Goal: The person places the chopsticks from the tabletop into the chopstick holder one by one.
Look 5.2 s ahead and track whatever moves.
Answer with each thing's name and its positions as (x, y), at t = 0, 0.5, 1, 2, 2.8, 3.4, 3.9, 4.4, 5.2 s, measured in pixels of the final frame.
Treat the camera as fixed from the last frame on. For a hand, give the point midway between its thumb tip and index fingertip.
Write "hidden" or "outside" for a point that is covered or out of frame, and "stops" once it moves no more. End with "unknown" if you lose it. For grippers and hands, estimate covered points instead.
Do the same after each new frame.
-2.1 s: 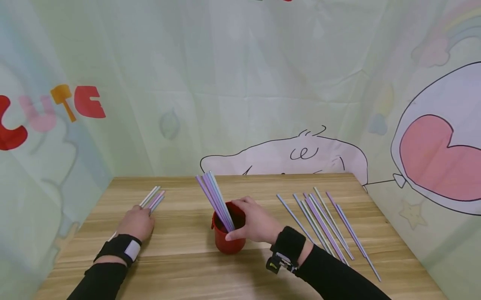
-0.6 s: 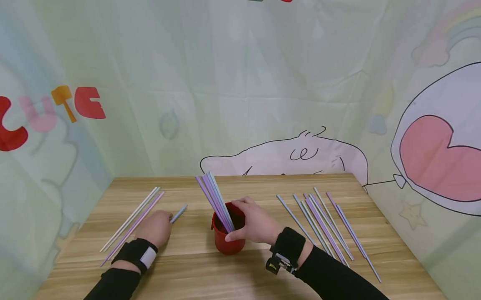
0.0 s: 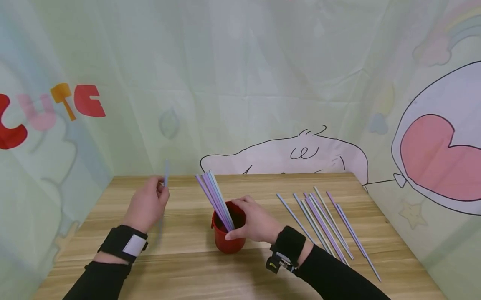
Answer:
light blue chopstick: (165, 190) (168, 173) (184, 174) (206, 196) (211, 202) stops
pink chopstick: (143, 215) (143, 215) (143, 215) (143, 215) (143, 215) (143, 215) (143, 215) (157, 200) (160, 208)
left hand: (158, 183) (155, 162) (170, 162) (192, 186) (200, 196) (179, 201) (147, 206) (142, 209) (145, 213)

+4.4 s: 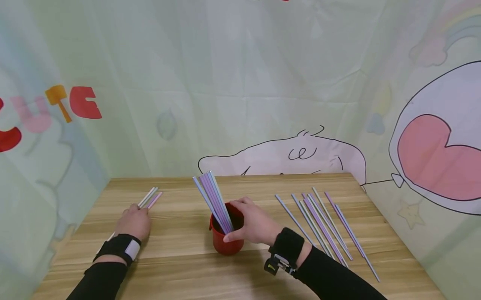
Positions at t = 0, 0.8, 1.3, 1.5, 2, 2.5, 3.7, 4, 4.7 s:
pink chopstick: (152, 204) (155, 212) (163, 219) (168, 219) (167, 213) (160, 205) (176, 177) (185, 181) (198, 197)
left hand: (139, 211) (143, 216) (153, 220) (155, 219) (158, 212) (151, 186) (160, 164) (169, 169) (184, 185)

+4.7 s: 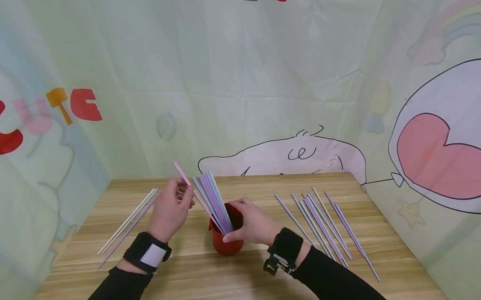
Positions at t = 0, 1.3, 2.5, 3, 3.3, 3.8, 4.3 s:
pink chopstick: (198, 197) (206, 206) stops
purple chopstick: (129, 231) (129, 231) (129, 231) (148, 207) (149, 209) (159, 222) (169, 220)
left hand: (184, 186) (196, 200) (140, 216) (138, 218) (137, 216) (149, 223) (160, 218)

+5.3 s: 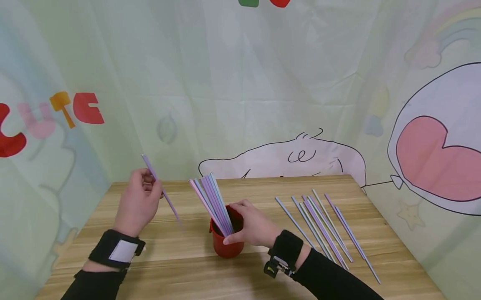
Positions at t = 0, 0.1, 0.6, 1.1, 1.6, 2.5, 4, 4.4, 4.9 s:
purple chopstick: (162, 190) (163, 188) (177, 183) (194, 196) (202, 204) (208, 208) stops
pale green chopstick: (137, 214) (137, 214) (137, 214) (137, 214) (137, 214) (137, 214) (146, 205) (150, 206) (159, 217)
left hand: (149, 176) (149, 173) (158, 168) (175, 178) (188, 193) (194, 202) (139, 214) (141, 213) (148, 216)

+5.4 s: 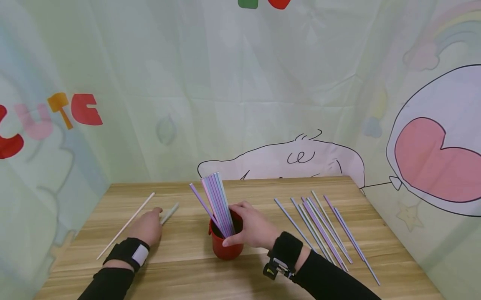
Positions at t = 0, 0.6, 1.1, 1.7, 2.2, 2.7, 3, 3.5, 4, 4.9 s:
pale green chopstick: (165, 219) (163, 192) (166, 185) (182, 184) (195, 194) (201, 204) (205, 207) stops
white chopstick: (125, 226) (125, 226) (125, 226) (125, 226) (125, 226) (125, 226) (125, 226) (125, 226) (125, 226) (145, 203)
left hand: (153, 215) (155, 192) (153, 172) (169, 173) (182, 183) (189, 197) (193, 202) (198, 207) (178, 210) (134, 209)

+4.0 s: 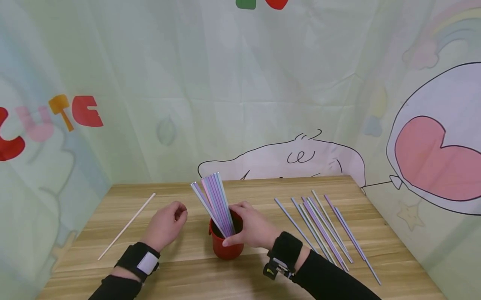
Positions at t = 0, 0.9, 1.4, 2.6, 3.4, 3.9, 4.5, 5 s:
white chopstick: (127, 227) (145, 204) (146, 208) (157, 209) (162, 188) (178, 185) (193, 194) (203, 203)
left hand: (178, 210) (135, 210) (136, 214) (148, 208) (145, 170) (161, 167) (177, 177) (187, 190)

